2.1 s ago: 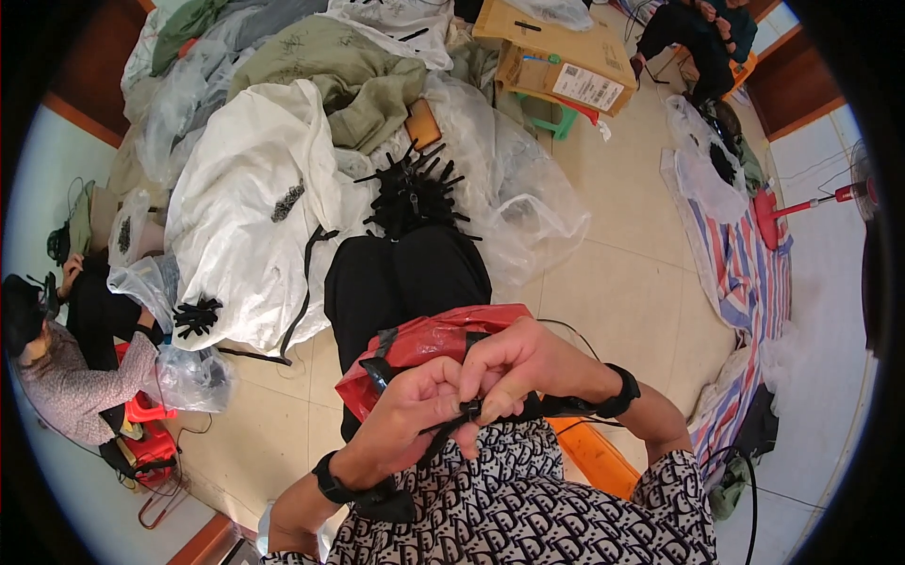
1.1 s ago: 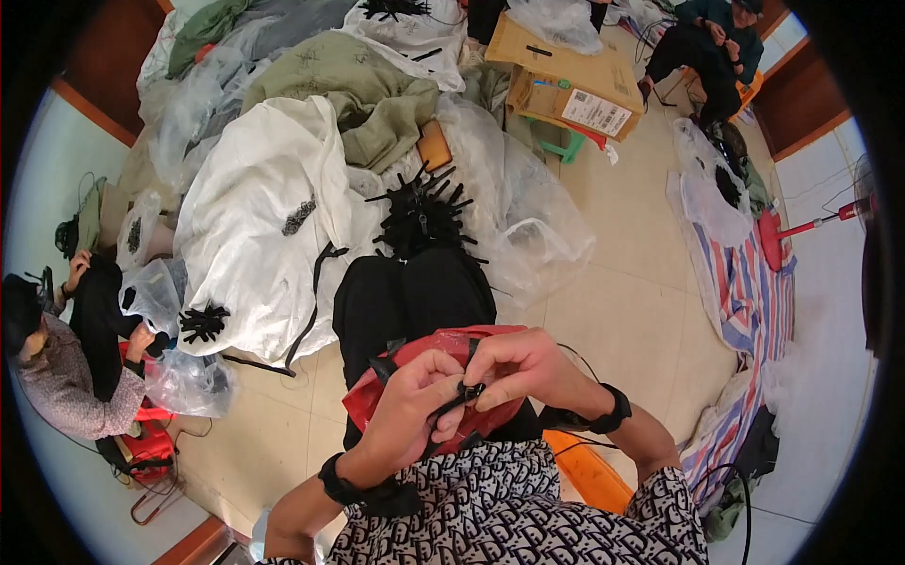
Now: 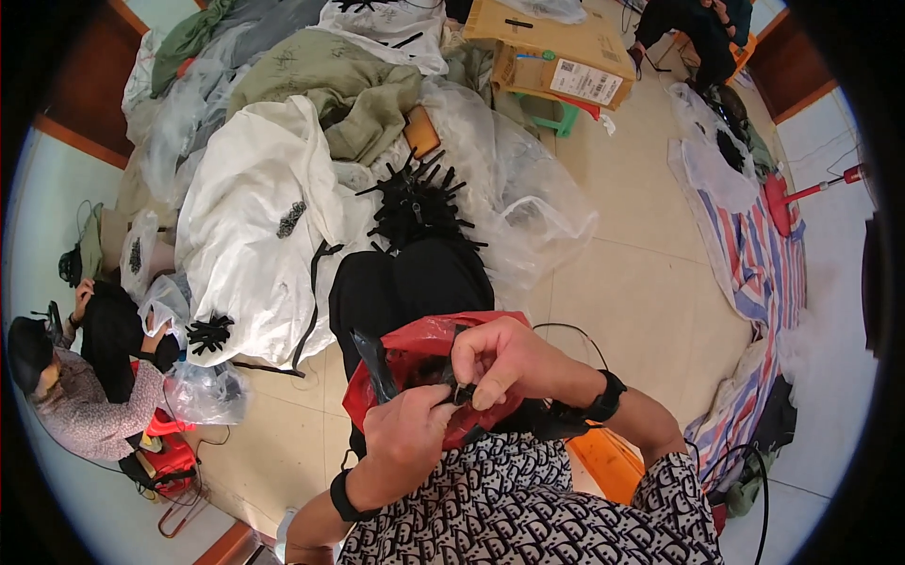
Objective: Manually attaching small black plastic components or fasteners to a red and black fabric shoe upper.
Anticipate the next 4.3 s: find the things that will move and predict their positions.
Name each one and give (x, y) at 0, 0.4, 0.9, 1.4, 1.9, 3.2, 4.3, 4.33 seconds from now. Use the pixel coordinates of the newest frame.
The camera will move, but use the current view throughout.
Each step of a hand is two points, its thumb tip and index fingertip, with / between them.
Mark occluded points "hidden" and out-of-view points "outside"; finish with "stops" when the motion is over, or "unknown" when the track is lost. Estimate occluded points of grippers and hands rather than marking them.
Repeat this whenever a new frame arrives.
black strap with metal clasp: (461, 394) (461, 396) (472, 410) (455, 398) (451, 423) (450, 422) hidden hidden
left hand: (447, 402)/(446, 394) (445, 405)/(443, 396) (459, 417)/(460, 406) (441, 403)/(449, 398) (444, 436)/(442, 420) (463, 414)/(459, 392) outside outside
right hand: (467, 402)/(468, 384) (466, 402)/(473, 385) (488, 428)/(494, 401) (467, 405)/(444, 383) (463, 417)/(465, 410) (465, 408)/(464, 391) outside outside

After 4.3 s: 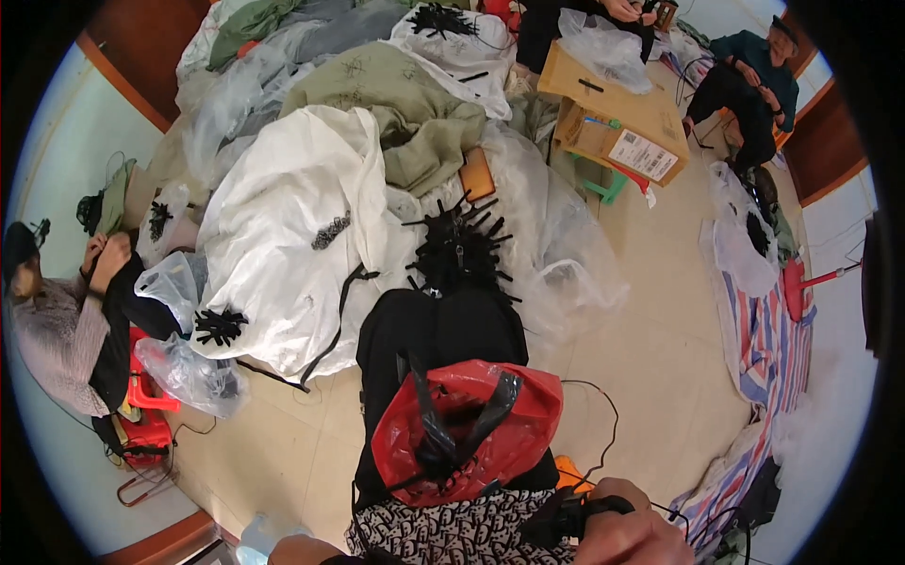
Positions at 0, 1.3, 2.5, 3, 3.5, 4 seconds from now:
red bag with black handles: (464, 428) (464, 428) (456, 409) (462, 423) (465, 411) (467, 416)
pile of black straps: (458, 247) (458, 247) (458, 247) (456, 259) (460, 273) (456, 272)
left hand: outside (523, 500)/(522, 485) (432, 450)/(442, 442) (425, 450)/(427, 428) (423, 441)/(429, 416) (418, 450)/(426, 425)
right hand: outside (513, 495)/(513, 502) (499, 252)/(496, 235) (434, 234)/(429, 225) (466, 288)/(457, 267) (447, 273)/(448, 242)

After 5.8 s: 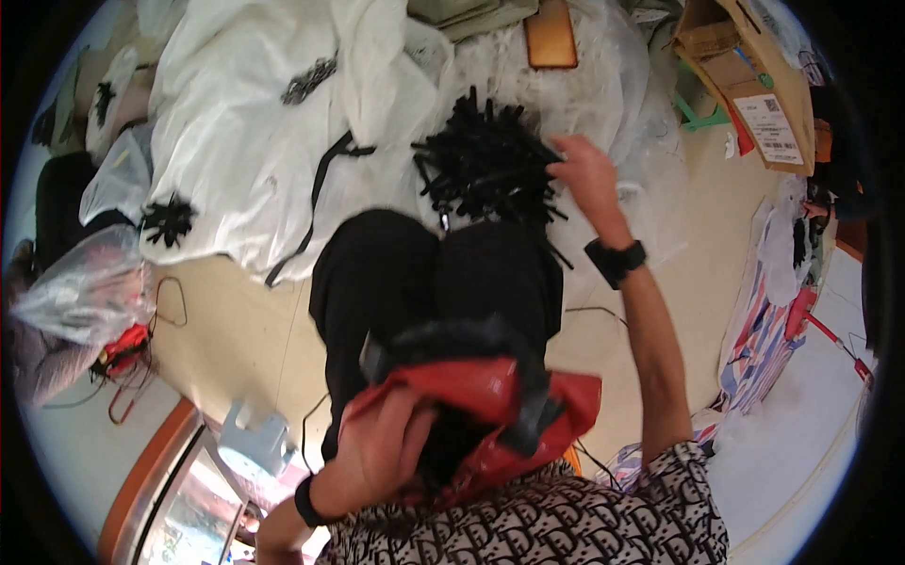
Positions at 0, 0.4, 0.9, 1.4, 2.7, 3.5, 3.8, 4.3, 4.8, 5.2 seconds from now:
short black webbing strap: hidden hidden (441, 465) (466, 502) (487, 497) (474, 519) (480, 473) (487, 452) (491, 462) (494, 470)
left hand: (423, 416)/(428, 391) (425, 411)/(432, 382) (430, 475)/(437, 448) (433, 527)/(434, 519) (471, 508)/(467, 502) (479, 505)/(485, 496) (431, 451)/(441, 442) (420, 436)/(428, 425) (464, 435)/(472, 417) (491, 427)/(499, 410)
right hand: (559, 164)/(557, 156) (481, 462)/(469, 453) (469, 463)/(454, 453) (484, 472)/(460, 472) (491, 489)/(487, 476) (483, 530)/(480, 523) (496, 492)/(499, 484) (491, 460)/(498, 456) stops

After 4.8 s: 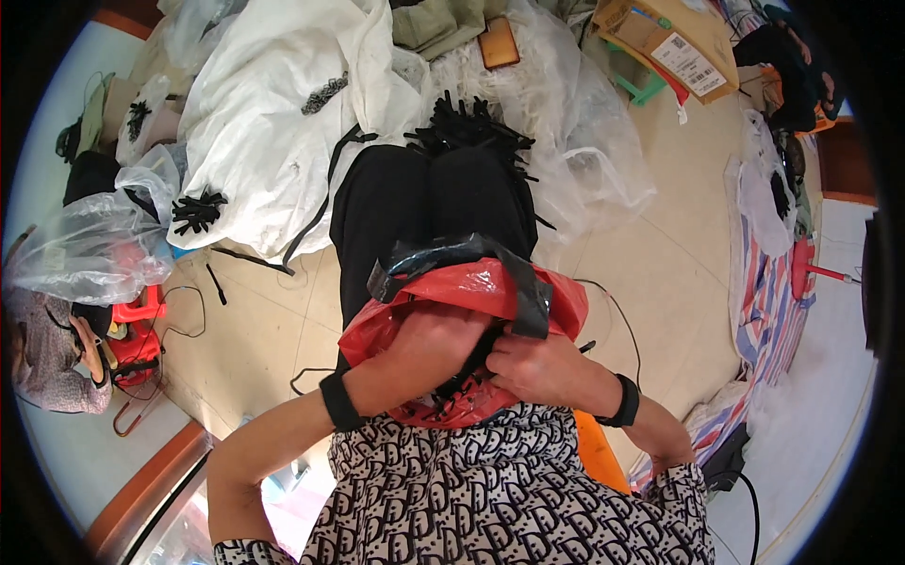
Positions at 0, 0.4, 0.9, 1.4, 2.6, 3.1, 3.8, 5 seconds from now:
red bag with black handles: (464, 325) (476, 320) (467, 305) stops
short black webbing strap: (498, 354) (500, 349) (504, 340) (490, 336) (475, 366) (451, 359) (449, 377) (480, 344)
small metal ring clasp: hidden hidden (486, 341) (457, 334) (462, 360) (437, 349) (443, 384) (458, 346)
left hand: (469, 340)/(475, 321) (496, 336)/(502, 319) (484, 334)/(503, 331) (446, 335)/(464, 316) (456, 372)/(465, 342) (424, 351)/(429, 331) (440, 373)/(453, 363) (474, 356)/(478, 319)
right hand: (497, 376)/(503, 369) (502, 380)/(509, 372) (501, 354)/(498, 321) (498, 349)/(487, 325) (478, 379)/(479, 365) (464, 370)/(448, 346) (458, 366)/(453, 366) (498, 354)/(518, 345)

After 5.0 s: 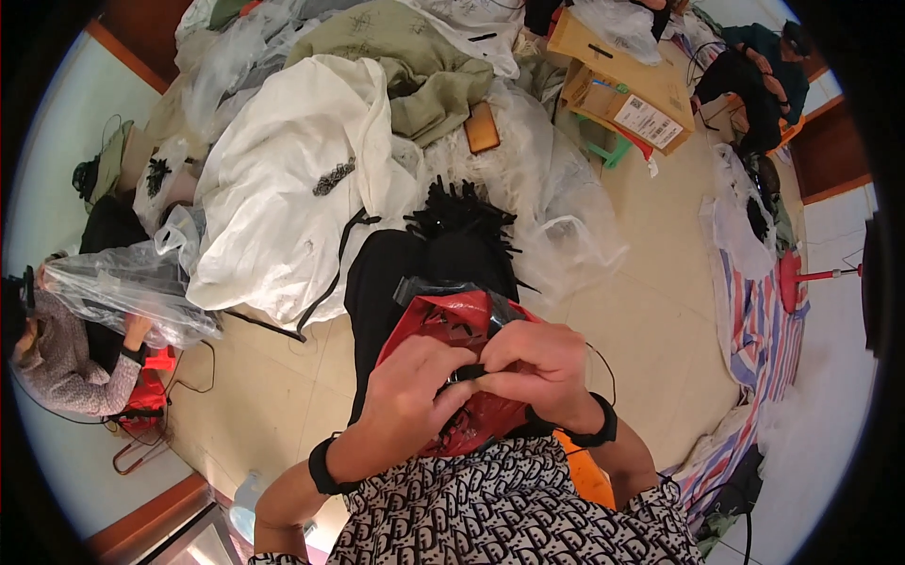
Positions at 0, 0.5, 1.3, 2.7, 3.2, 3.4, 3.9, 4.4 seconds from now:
short black webbing strap: (468, 373) (471, 376) (470, 411) (469, 426) (466, 383) (442, 367) (477, 377) (491, 372)
small metal ring clasp: (452, 377) (451, 394) (449, 422) (448, 428) (452, 405) (454, 394) (457, 370) (470, 367)
left hand: (465, 386)/(466, 355) (461, 391)/(463, 364) (465, 428)/(456, 414) (470, 443)/(466, 412) (445, 390)/(455, 363) (432, 386)/(449, 359) (454, 375)/(462, 358) (462, 373)/(470, 358)
right hand: (481, 377)/(496, 369) (467, 389)/(490, 371) (479, 427)/(487, 412) (477, 445)/(496, 429) (478, 402)/(488, 392) (478, 401)/(489, 388) (497, 395)/(502, 388) (516, 387)/(509, 382)

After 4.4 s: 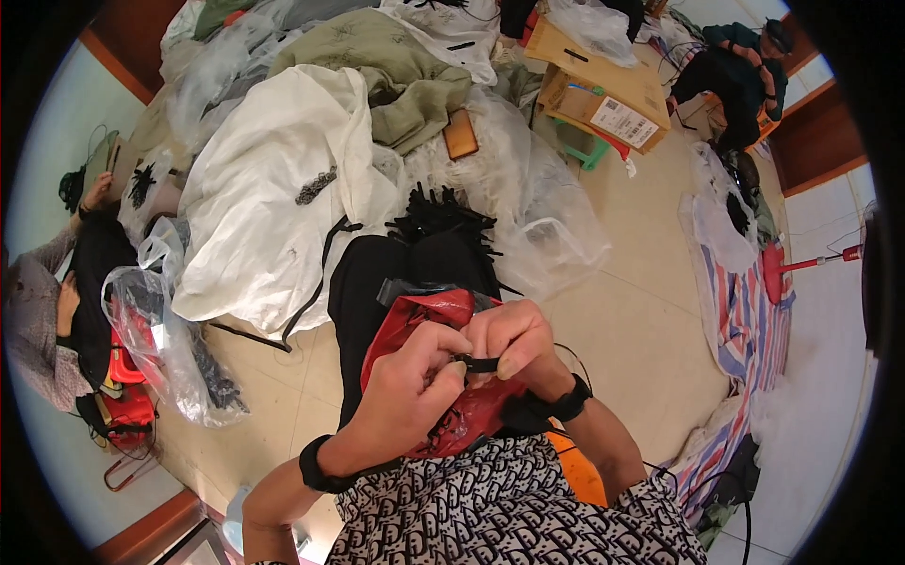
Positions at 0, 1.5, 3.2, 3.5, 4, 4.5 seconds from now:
short black webbing strap: (479, 364) (492, 347) (493, 338) (491, 336) (477, 348) (447, 352)
left hand: (451, 366)/(458, 351) (466, 351)/(469, 342) (486, 355)/(481, 334) (484, 351)/(478, 328) (479, 367)/(475, 339) (452, 360)/(459, 341)
right hand: (505, 378)/(498, 374) (512, 350)/(513, 346) (501, 346)/(512, 336) (500, 343)/(511, 336) (490, 350)/(497, 349) (458, 356)/(474, 362)

